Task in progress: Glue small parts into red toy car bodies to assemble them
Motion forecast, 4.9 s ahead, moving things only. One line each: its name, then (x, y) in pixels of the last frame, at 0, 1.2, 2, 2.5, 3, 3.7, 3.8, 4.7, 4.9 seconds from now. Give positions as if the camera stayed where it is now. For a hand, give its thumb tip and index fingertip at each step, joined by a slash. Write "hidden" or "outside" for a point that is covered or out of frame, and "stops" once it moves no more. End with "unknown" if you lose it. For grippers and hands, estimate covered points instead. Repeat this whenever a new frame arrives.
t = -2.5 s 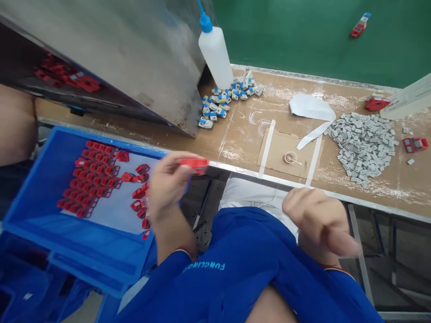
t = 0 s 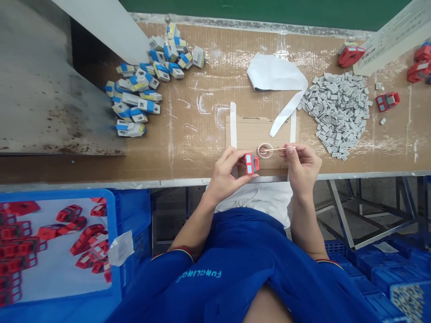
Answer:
red toy car body: (251, 162) (252, 164) (253, 165) (251, 164) (245, 164) (247, 165) (248, 166) (256, 170) (256, 170)
thin white glue applicator stick: (277, 149) (263, 164) (266, 166) (281, 145) (274, 154) stops
small gray plastic part: hidden hidden hidden hidden (304, 105) (312, 118) (313, 134) (265, 171) (263, 170)
right hand: (287, 145)/(283, 148) (263, 165)/(259, 167) (261, 164)/(258, 168) (286, 148)/(280, 148) (304, 111)/(299, 109) (313, 124)/(307, 122) (312, 137)/(311, 136) (264, 170)/(264, 167) (263, 170)/(263, 169)

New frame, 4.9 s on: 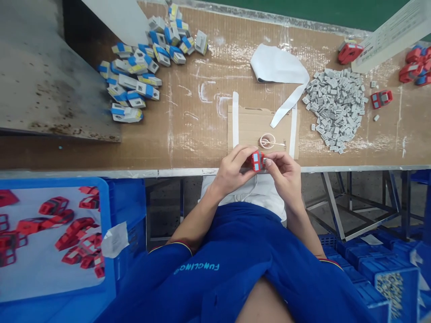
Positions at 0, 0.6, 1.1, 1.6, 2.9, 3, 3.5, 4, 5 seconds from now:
red toy car body: (257, 161) (257, 163) (256, 164) (256, 163) (252, 166) (252, 167) (253, 170) (251, 166) (251, 167)
small gray plastic part: (265, 161) (264, 162) (262, 163) (262, 162) (258, 167) (258, 167) (260, 170) (256, 168) (256, 168)
left hand: (258, 167)/(260, 151) (257, 167)/(261, 152) (257, 167)/(260, 152) (255, 167)/(261, 151) (252, 171)/(258, 157) (251, 171)/(258, 158) (251, 175)/(261, 162) (252, 175)/(256, 157) (253, 179)/(259, 159)
right hand: (265, 160)/(264, 160) (263, 162)/(263, 160) (261, 160)/(264, 161) (259, 161)/(262, 161) (253, 166)/(257, 172) (252, 165)/(257, 173) (254, 171)/(262, 177) (250, 171)/(256, 175) (251, 167)/(259, 174)

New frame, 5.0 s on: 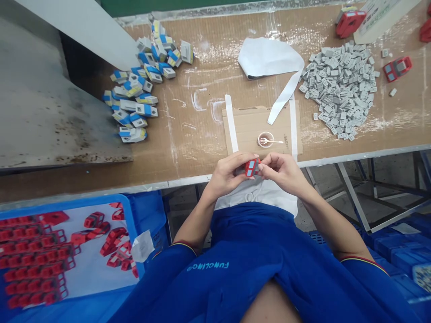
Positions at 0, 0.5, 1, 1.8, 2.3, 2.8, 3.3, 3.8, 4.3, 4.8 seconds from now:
red toy car body: (252, 168) (250, 169) (251, 167) (253, 170) (253, 167) (254, 168) (250, 163) (245, 165) (253, 175) (254, 178)
small gray plastic part: (257, 168) (256, 169) (257, 169) (259, 173) (260, 168) (260, 169) (256, 163) (248, 160) hidden hidden
left hand: (257, 179)/(259, 159) (255, 180)/(256, 158) (256, 181)/(256, 157) (254, 177)/(261, 159) (257, 180)/(259, 155) (258, 182)/(259, 157) (257, 181)/(255, 153) (248, 173)/(253, 156) (245, 178)/(255, 163) (246, 181)/(252, 167)
right hand: (250, 168)/(262, 173) (250, 169)/(259, 175) (253, 172)/(258, 176) (253, 175)/(262, 178) (250, 172)/(260, 177) (250, 177)/(261, 178) (251, 167)/(259, 174) (251, 178)/(251, 164) (250, 187)/(248, 171) (244, 197)/(250, 163)

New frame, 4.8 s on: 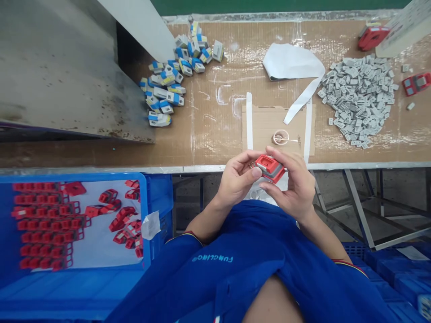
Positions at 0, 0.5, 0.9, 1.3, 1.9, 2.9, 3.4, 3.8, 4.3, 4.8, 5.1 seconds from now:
red toy car body: (270, 168) (272, 168) (273, 167) (276, 163) (277, 166) (271, 159) (267, 154) stops
thin white glue applicator stick: (289, 140) (289, 140) (289, 140) (289, 140) (289, 140) (289, 140) (289, 135) (299, 134) (281, 147) stops
left hand: (264, 168)/(267, 159) (270, 180)/(266, 171) (291, 191)/(289, 159) (274, 174)/(273, 167) (273, 176)/(273, 173) (274, 169)/(275, 152) (271, 164)/(271, 146) stops
right hand: (257, 185)/(270, 151) (262, 181)/(264, 153) (277, 171)/(263, 151) (270, 173)/(272, 154) (272, 177)/(275, 159) (291, 147)/(295, 136) (293, 133)/(290, 134) (308, 131)/(303, 130) (283, 145)/(279, 141) (281, 146)/(275, 145) (280, 145)/(273, 144)

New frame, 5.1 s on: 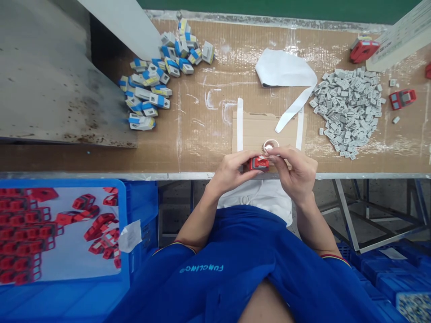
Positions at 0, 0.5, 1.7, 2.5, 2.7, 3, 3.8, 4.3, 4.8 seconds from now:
red toy car body: (259, 163) (259, 163) (247, 163) (186, 180) (183, 175) (184, 169) (231, 173) (236, 172) (237, 157)
thin white glue applicator stick: (268, 157) (273, 164) (280, 151) stops
white, blue and yellow toy part: hidden hidden hidden hidden (194, 75) (182, 109) (246, 172) (249, 173) (248, 167)
left hand: (262, 173)/(264, 156) (262, 173)/(263, 157) (252, 172)/(252, 156) (191, 192)/(194, 169) (185, 187)/(192, 162) (175, 188)/(200, 152) (216, 175)/(250, 155) (235, 173)/(255, 153) (258, 181)/(246, 145)
right hand: (270, 157)/(263, 156) (276, 161)/(267, 162) (289, 146)/(292, 125) (188, 66)/(184, 64) (193, 83)/(187, 74) (173, 134)/(170, 102) (249, 188)/(242, 158) (250, 180)/(240, 165) (250, 173)/(245, 156)

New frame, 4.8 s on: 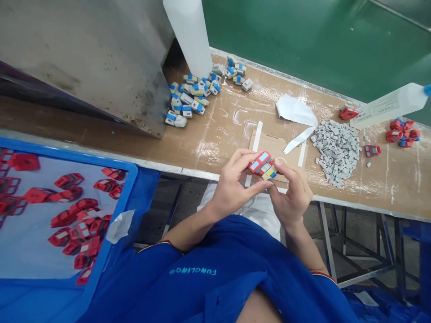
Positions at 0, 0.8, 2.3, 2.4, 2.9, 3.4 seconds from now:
red toy car body: (261, 163) (275, 181) (259, 176) (259, 176) (258, 179) (263, 186)
white, blue and yellow toy part: (269, 173) (274, 192) (246, 182) (246, 182) (246, 185) (251, 191)
left hand: (275, 185)/(268, 157) (271, 200)/(282, 171) unknown
right hand: (266, 179)/(273, 162) (280, 200)/(279, 170) (238, 194)/(256, 157) (233, 191)/(258, 152) (237, 188)/(253, 159) (242, 204)/(258, 167)

